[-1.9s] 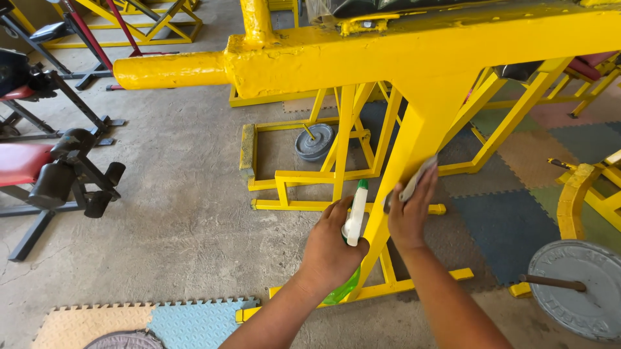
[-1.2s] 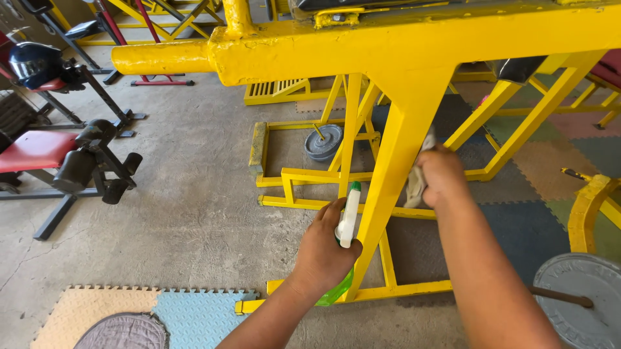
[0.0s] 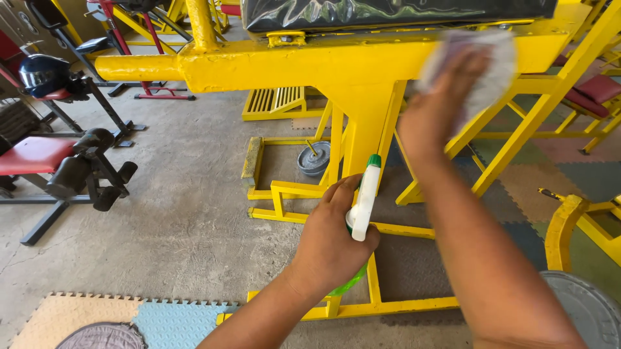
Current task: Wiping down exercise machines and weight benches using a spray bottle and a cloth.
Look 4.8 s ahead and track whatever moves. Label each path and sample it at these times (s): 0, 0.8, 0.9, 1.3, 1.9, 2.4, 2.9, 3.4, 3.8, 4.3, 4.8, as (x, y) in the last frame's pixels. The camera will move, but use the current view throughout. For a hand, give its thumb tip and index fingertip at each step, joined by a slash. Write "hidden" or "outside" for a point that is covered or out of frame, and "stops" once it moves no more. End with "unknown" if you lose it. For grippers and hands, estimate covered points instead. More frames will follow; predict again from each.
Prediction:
green spray bottle with white trigger head: (356, 233) (342, 205) (344, 196) (349, 186) (421, 184) (491, 174) (515, 159) (517, 158) (509, 162) (504, 163) (500, 165)
grey and purple cloth: (473, 73) (502, 74) (473, 77) (442, 71) (534, 59) (573, 32) (563, 5) (553, 33) (574, 26) (530, 76) (603, 50)
left hand: (368, 229)/(358, 173) (353, 203)/(349, 151) (355, 195)/(353, 144) (364, 186)/(366, 138) (436, 185)/(432, 136) (511, 176)/(497, 123) (532, 161)/(514, 110) (534, 157)/(515, 111) (527, 162)/(505, 118) (519, 161)/(497, 120) (514, 165)/(495, 123)
right hand: (430, 95)/(468, 47) (463, 109)/(497, 62) (431, 109)/(466, 57) (421, 98)/(412, 70) (510, 91)/(518, 57) (582, 41)/(569, 20) (593, 9)/outside (572, 48)/(541, 16) (563, 58)/outside (541, 69)/(537, 51) (560, 76)/(593, 45)

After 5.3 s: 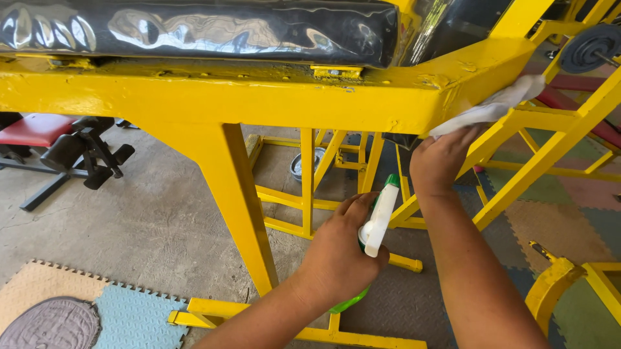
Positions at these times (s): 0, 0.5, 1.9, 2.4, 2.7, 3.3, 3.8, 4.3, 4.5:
green spray bottle with white trigger head: (366, 247) (367, 251) (344, 264) (317, 267) (292, 260) (242, 272) (207, 279) (213, 287) (213, 285)
grey and purple cloth: (487, 110) (421, 167) (542, 80) (426, 121) (435, 123) (285, 123) (271, 241) (261, 161) (323, 195)
left hand: (379, 254)/(373, 191) (380, 253)/(376, 198) (358, 269)/(359, 207) (331, 268)/(335, 209) (308, 253)/(304, 200) (260, 263)/(254, 217) (218, 273)/(208, 231) (225, 281)/(221, 234) (226, 277)/(218, 232)
right hand: (436, 137)/(483, 117) (423, 184)/(421, 160) (517, 102)/(576, 72) (345, 158)/(377, 111) (357, 160)/(378, 115) (233, 162)/(222, 121) (255, 252)/(229, 232) (255, 187)/(274, 155) (298, 225)/(299, 231)

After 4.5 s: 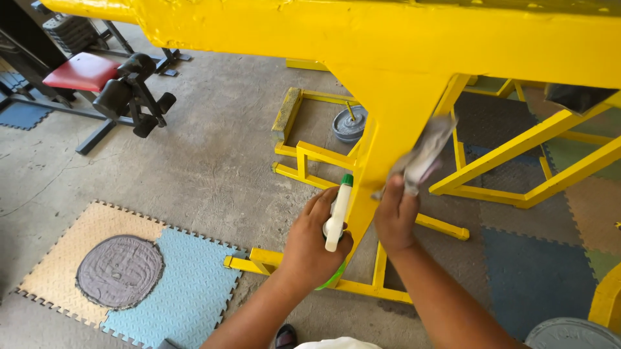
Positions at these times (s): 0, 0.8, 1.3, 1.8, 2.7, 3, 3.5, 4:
green spray bottle with white trigger head: (333, 239) (337, 245) (338, 243) (350, 259) (362, 238) (400, 247) (411, 266) (403, 272)
grey and purple cloth: (423, 155) (404, 161) (393, 187) (403, 213) (340, 176) (348, 181) (345, 177) (312, 186)
left hand: (343, 233)/(337, 187) (347, 244)/(343, 199) (351, 244)/(348, 199) (365, 275)/(388, 224) (390, 252)/(348, 185) (363, 219)/(358, 186) (334, 165)/(350, 157) (306, 157)/(320, 162)
right hand: (393, 185)/(388, 191) (422, 130)/(404, 122) (402, 173)/(389, 164) (438, 197)/(407, 183) (345, 273)/(350, 228) (391, 243)/(390, 230) (392, 257)/(416, 204) (385, 272)/(381, 230)

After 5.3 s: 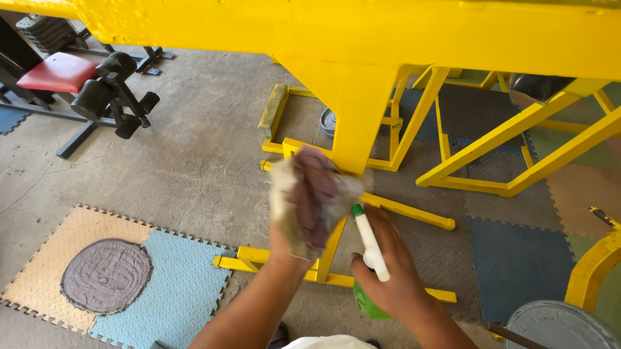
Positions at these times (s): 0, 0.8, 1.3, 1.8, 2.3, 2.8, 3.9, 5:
green spray bottle with white trigger head: (372, 266) (388, 269) (364, 253) (340, 249) (328, 262) (333, 269) (333, 273) (318, 257)
grey and purple cloth: (310, 201) (301, 194) (301, 163) (328, 112) (322, 189) (315, 191) (326, 227) (295, 155)
left hand: (289, 164)/(316, 157) (282, 182)/(312, 181) (295, 152)/(311, 140) (341, 119)/(315, 80) (332, 197)/(318, 166) (309, 182)/(323, 170) (317, 211)/(333, 214) (276, 160)/(305, 138)
right hand: (355, 259)/(359, 219) (372, 262)/(360, 222) (351, 242)/(355, 198) (334, 239)/(349, 200) (324, 251)/(344, 211) (327, 259)/(344, 217) (326, 259)/(343, 221) (312, 253)/(326, 209)

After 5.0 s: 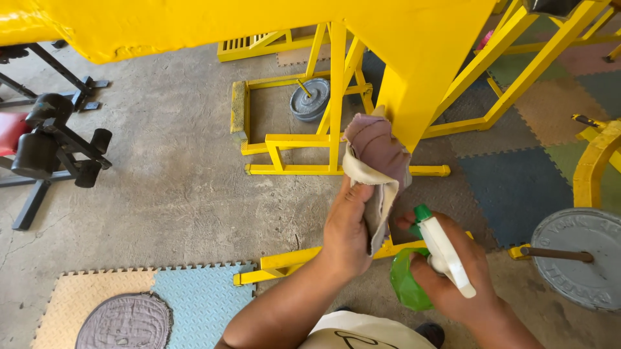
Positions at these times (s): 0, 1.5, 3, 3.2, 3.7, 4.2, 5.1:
green spray bottle with white trigger head: (429, 264) (429, 258) (406, 275) (406, 278) (402, 260) (408, 269) (395, 260)
grey and purple cloth: (376, 170) (409, 153) (328, 240) (355, 234) (366, 109) (359, 175) (354, 150)
left hand: (365, 182)/(375, 148) (411, 179)/(438, 146) (338, 239)/(334, 230) (345, 209)/(350, 214) (360, 123)/(369, 113) (362, 186)/(363, 179) (359, 158)/(364, 130)
right hand: (416, 261)/(420, 213) (419, 253)/(429, 209) (394, 262)/(393, 226) (394, 266)/(392, 229) (390, 255)/(392, 214) (397, 255)/(397, 217) (387, 249)/(388, 209)

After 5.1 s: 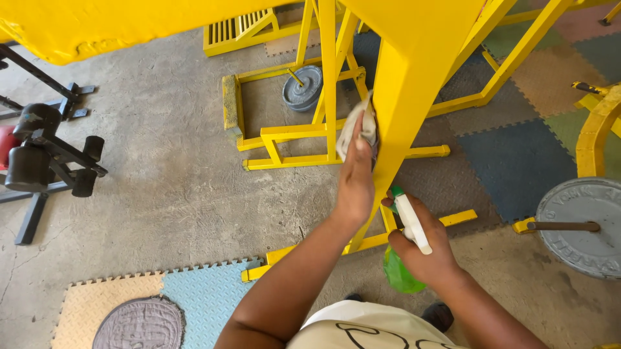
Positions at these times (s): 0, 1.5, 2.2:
green spray bottle with white trigger head: (407, 243) (415, 252) (457, 218)
grey and purple cloth: (357, 134) (386, 181) (353, 154)
left hand: (364, 142)/(366, 113) (358, 180)/(378, 170) (369, 165)/(327, 144)
right hand: (397, 233)/(396, 192) (405, 244)/(405, 205) (441, 214)/(444, 172)

